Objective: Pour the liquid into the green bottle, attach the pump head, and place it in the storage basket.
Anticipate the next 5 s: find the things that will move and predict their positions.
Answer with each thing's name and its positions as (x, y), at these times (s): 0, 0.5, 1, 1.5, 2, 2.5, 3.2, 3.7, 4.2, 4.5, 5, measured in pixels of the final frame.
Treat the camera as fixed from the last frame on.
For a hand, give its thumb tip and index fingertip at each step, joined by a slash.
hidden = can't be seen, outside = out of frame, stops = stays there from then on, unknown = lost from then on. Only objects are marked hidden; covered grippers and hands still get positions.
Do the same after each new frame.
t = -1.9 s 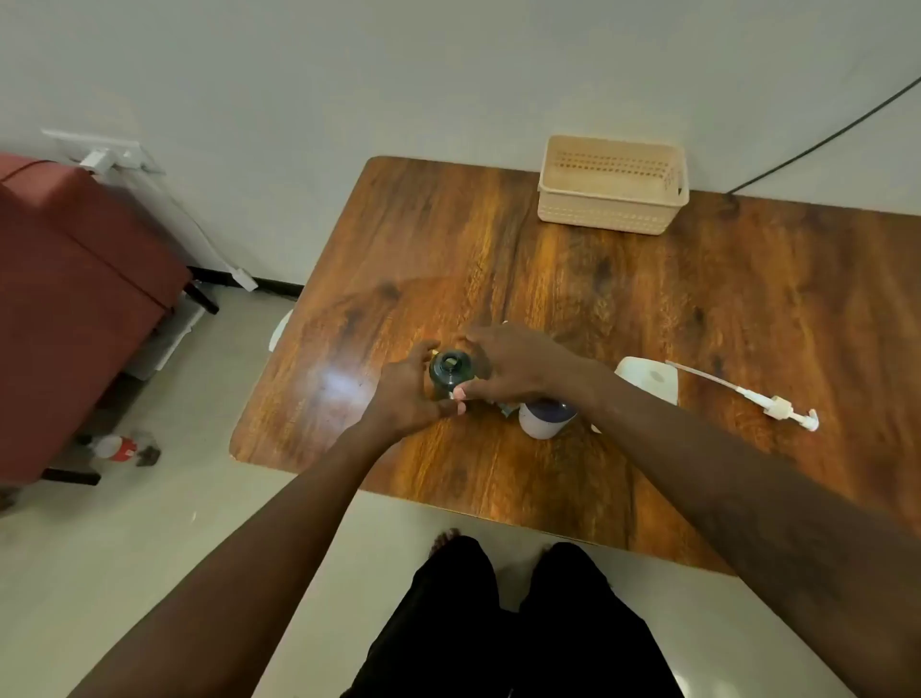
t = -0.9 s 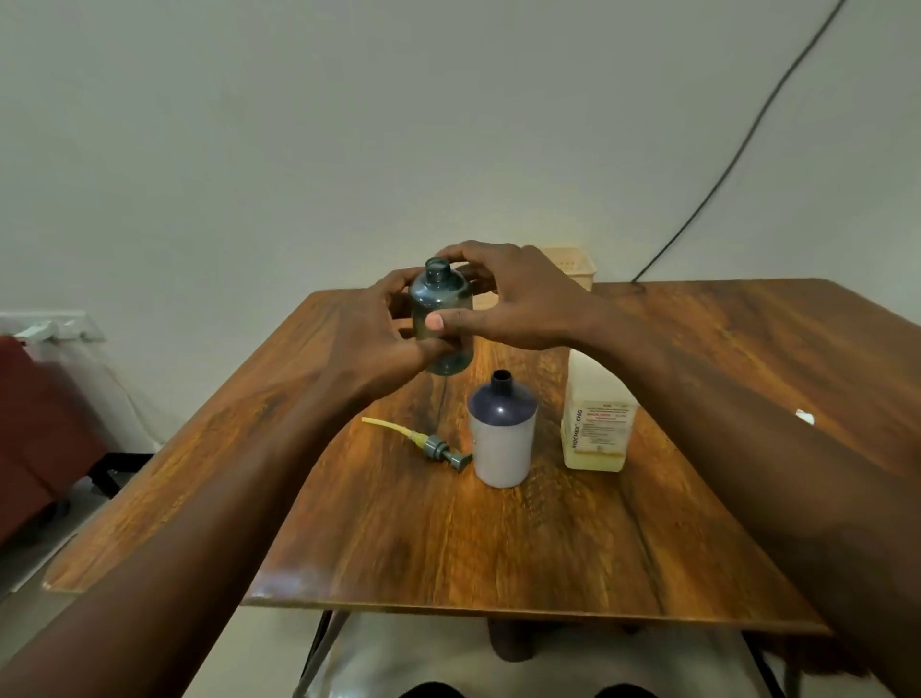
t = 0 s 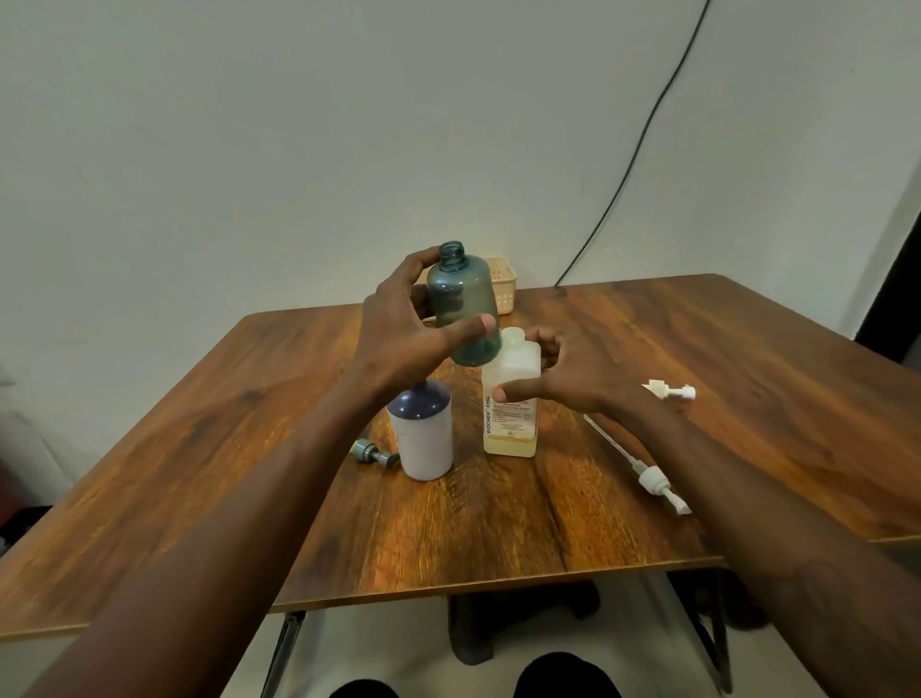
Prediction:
green translucent bottle: (463, 305) (522, 344) (569, 382) (568, 383) (563, 390) (558, 393) (550, 404) (548, 409) (547, 413) stops
large rectangular labelled bottle: (511, 394) (584, 360) (618, 317) (620, 315) (621, 314) (619, 313) (617, 310) stops
left hand: (489, 322)/(445, 252) (555, 353)/(504, 285) (603, 393)/(552, 323) (602, 389)/(547, 321) (600, 397)/(546, 327) (592, 404)/(540, 335) (588, 416)/(533, 346) (582, 422)/(531, 353) (579, 424)/(531, 354) stops
right hand: (503, 390)/(514, 343) (573, 361)/(593, 305) (607, 344)/(626, 285) (617, 349)/(619, 279) (622, 351)/(613, 283) (617, 351)/(608, 284) (617, 349)/(602, 282) (616, 348)/(601, 282) (620, 347)/(598, 284) stops

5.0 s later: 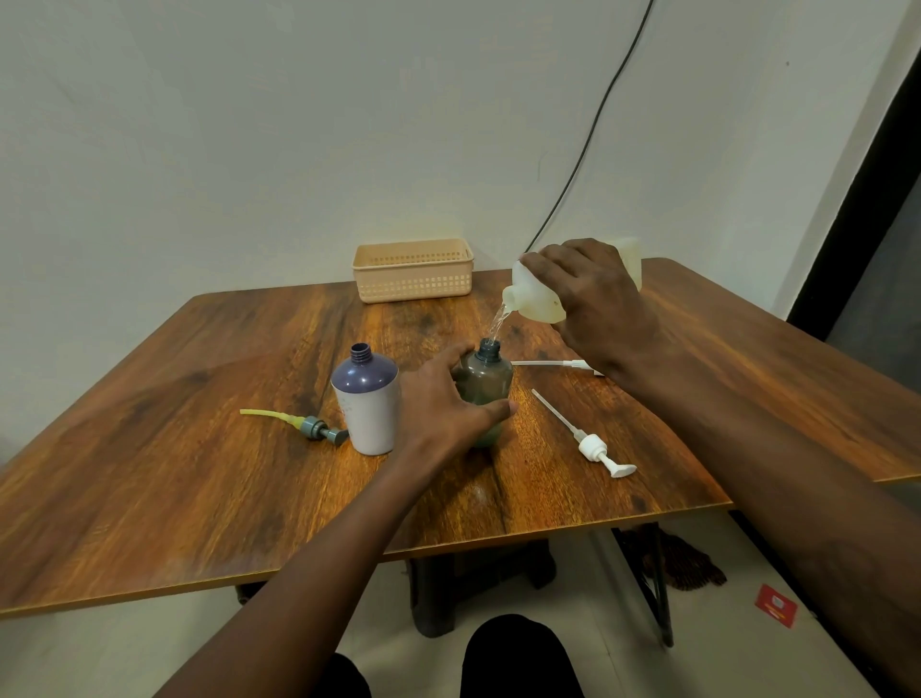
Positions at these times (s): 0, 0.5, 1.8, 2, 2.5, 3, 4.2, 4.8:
green translucent bottle: (486, 391) (484, 392) (477, 396) (478, 397) (476, 398) (476, 398) (477, 397) (427, 410)
large rectangular labelled bottle: (561, 284) (560, 284) (556, 284) (557, 284) (554, 284) (553, 283) (551, 284) (479, 377)
left hand: (518, 400)/(473, 335) (514, 402)/(467, 338) (509, 405)/(464, 342) (510, 406)/(465, 343) (508, 406)/(461, 342) (509, 405)/(465, 344) (508, 404)/(463, 342) (458, 418)/(406, 354)
right hand: (557, 322)/(535, 261) (557, 322)/(535, 263) (556, 323)/(529, 265) (557, 325)/(529, 266) (556, 317)/(525, 264) (553, 312)/(522, 264) (546, 323)/(515, 270) (460, 377)/(477, 315)

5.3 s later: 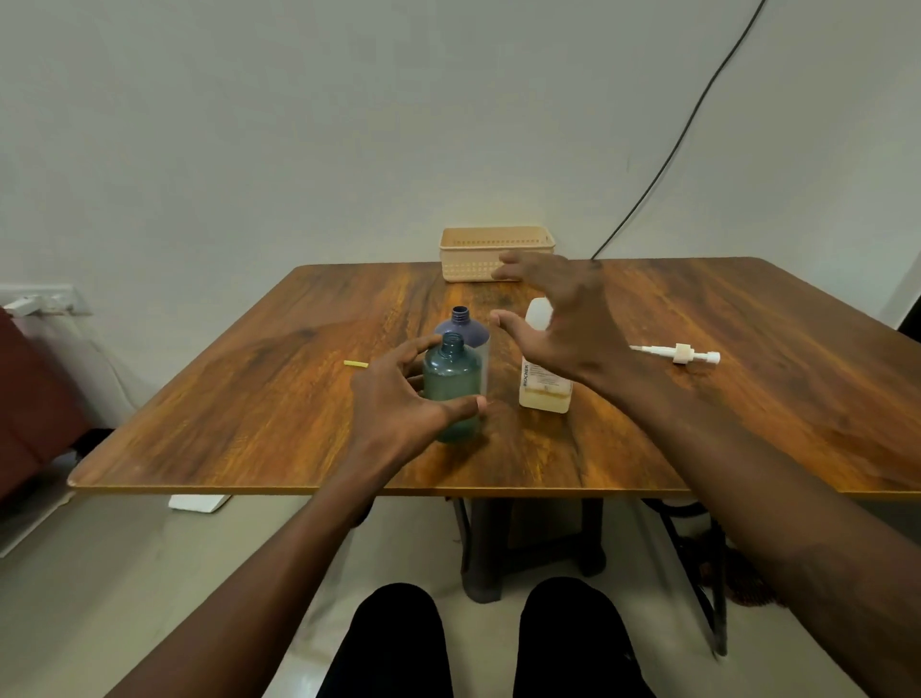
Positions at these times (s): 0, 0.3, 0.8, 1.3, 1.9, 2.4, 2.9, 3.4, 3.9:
green translucent bottle: (452, 386) (364, 392) (327, 387) (329, 374) (354, 361) (385, 353) (386, 335) (386, 299) (403, 283)
green pump head with yellow tube: (357, 364) (357, 364) (354, 370) (320, 266) (382, 259) (356, 265) (353, 259) (358, 228) (388, 205)
left hand: (485, 400)/(438, 331) (390, 402)/(349, 337) (353, 394)/(315, 337) (358, 377)/(315, 325) (381, 363)/(335, 314) (412, 357)/(373, 297) (412, 325)/(369, 272) (417, 291)/(373, 245) (433, 273)/(394, 230)
right hand: (494, 319)/(501, 269) (414, 351)/(395, 338) (388, 386)/(387, 378) (370, 283)/(383, 278) (410, 278)/(410, 272) (387, 311)/(362, 250) (387, 294)/(383, 225) (378, 227)/(377, 202) (386, 230)/(394, 211)

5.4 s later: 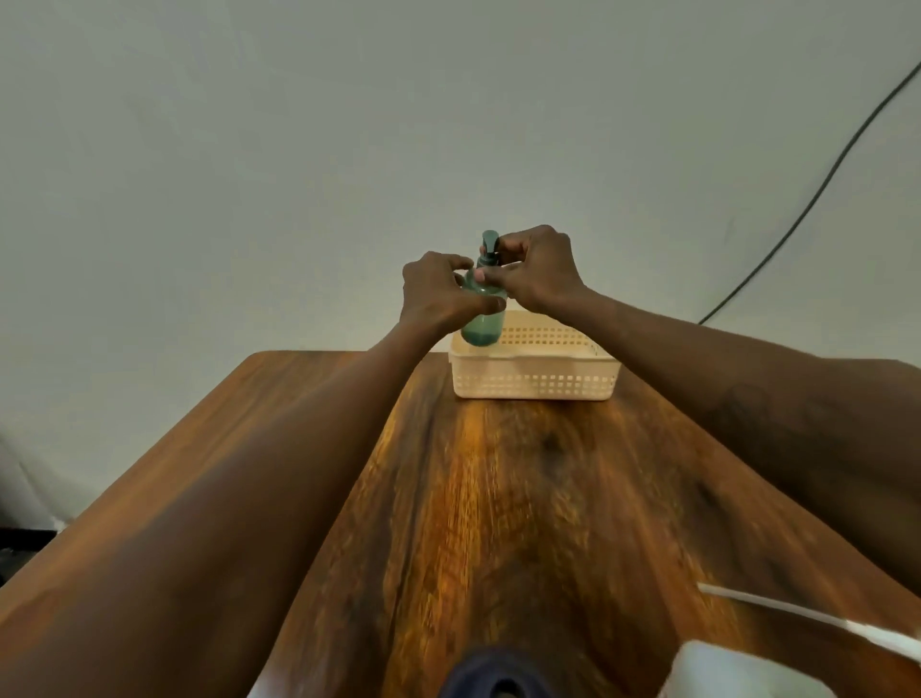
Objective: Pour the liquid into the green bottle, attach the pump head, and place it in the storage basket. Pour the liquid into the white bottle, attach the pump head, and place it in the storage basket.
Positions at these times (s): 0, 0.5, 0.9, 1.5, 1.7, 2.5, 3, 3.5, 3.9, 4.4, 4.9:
green translucent bottle: (484, 308) (489, 337) (475, 347) (483, 376) stops
white bottle with purple top: (497, 679) (497, 679) (497, 679) (497, 679) (498, 689) (566, 681) (583, 695) (581, 693) stops
large rectangular labelled bottle: (741, 676) (741, 676) (741, 676) (741, 676) (741, 676) (754, 595) (779, 579) (844, 577) (889, 605) outside outside
green pump head with yellow tube: (489, 258) (485, 306) (476, 315) (484, 348) stops
left hand: (506, 300)/(469, 265) (488, 343)/(469, 321) (483, 352)/(455, 324) (529, 619)/(503, 501) outside/(513, 615) outside/(591, 637) outside/(636, 649) outside/(640, 647) outside/(636, 647) outside/(629, 644) outside/(616, 647)
right hand: (480, 276)/(488, 262) (476, 326)/(486, 309) (483, 328)/(498, 310) (688, 487)/(598, 458) outside/(658, 591) outside/(788, 577) (783, 675)/(780, 548) (823, 636)/(760, 530) (830, 617)/(750, 527) (806, 611)/(718, 534) (798, 623)/(695, 553)

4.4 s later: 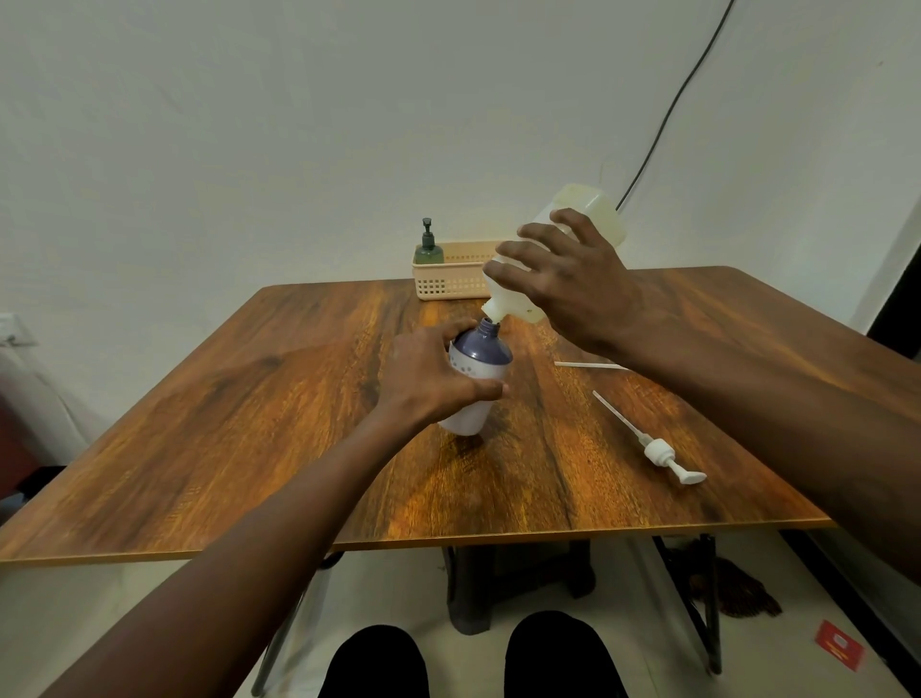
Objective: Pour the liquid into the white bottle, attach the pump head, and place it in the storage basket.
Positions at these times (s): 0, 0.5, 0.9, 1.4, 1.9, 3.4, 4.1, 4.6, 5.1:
white bottle with purple top: (473, 379) (474, 383) (469, 383) (470, 387) (537, 405) (531, 400) (510, 359) (465, 316) (453, 301)
large rectangular labelled bottle: (554, 256) (550, 260) (532, 295) (518, 353) (519, 365) stops
white pump head with short tube: (658, 452) (658, 452) (658, 452) (658, 452) (658, 452) (557, 300) (519, 274) (470, 234) (452, 217)
left hand: (506, 379)/(481, 318) (505, 385)/(478, 325) (499, 389)/(472, 328) (498, 395)/(465, 326) (569, 417)/(541, 343) (568, 409)/(518, 329) (552, 344)/(501, 293) (506, 299)/(458, 252) (484, 285)/(443, 238)
right hand: (534, 281)/(502, 255) (528, 280)/(495, 263) (525, 327)/(502, 273) (504, 362)/(528, 310) (643, 404)/(626, 409) (564, 299)/(558, 281) (501, 258)/(500, 260) (473, 218)/(454, 216) (440, 221)/(433, 218)

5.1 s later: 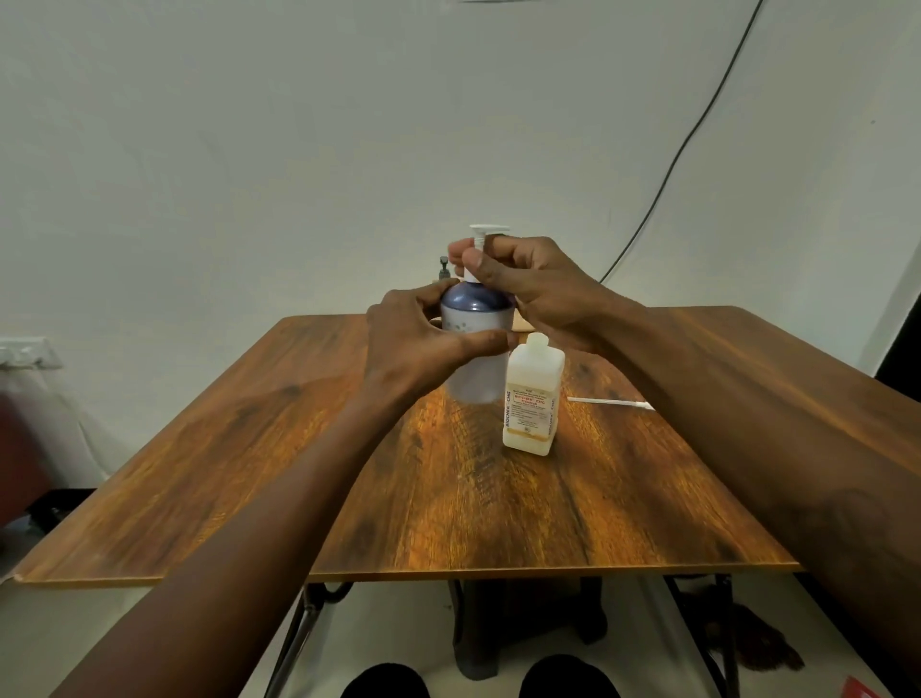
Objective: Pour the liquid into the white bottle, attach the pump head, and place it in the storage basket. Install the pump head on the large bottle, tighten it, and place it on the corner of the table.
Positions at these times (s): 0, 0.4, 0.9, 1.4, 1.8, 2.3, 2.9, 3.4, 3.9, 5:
white bottle with purple top: (476, 340) (459, 293) (466, 249) (475, 252) (473, 284) stops
large rectangular labelled bottle: (532, 396) (532, 396) (532, 396) (532, 396) (532, 396) (532, 396) (532, 396) (530, 396) (540, 402) (475, 368)
white pump head with short tube: (478, 263) (461, 230) (461, 203) (469, 213) (471, 251) (472, 257) (476, 265) stops
white pump head with long tube: (636, 404) (636, 404) (636, 404) (636, 404) (636, 404) (636, 404) (636, 404) (636, 404) (654, 408) (601, 301)
left hand: (509, 327)/(468, 282) (491, 283)/(455, 246) (486, 234)/(463, 231) (493, 241)/(472, 233) (483, 265)/(464, 266) (482, 273)/(463, 265) (496, 281)/(477, 263) (551, 397)/(538, 342) (580, 406)/(538, 353) (508, 399)/(478, 332)
right hand: (468, 268)/(460, 264) (460, 220)/(465, 207) (457, 190)/(463, 182) (471, 207)/(470, 204) (471, 249)/(471, 244) (471, 261)/(477, 253) (496, 286)/(501, 268) (619, 367)/(606, 352) (664, 423)/(655, 393) (599, 301)/(592, 294)

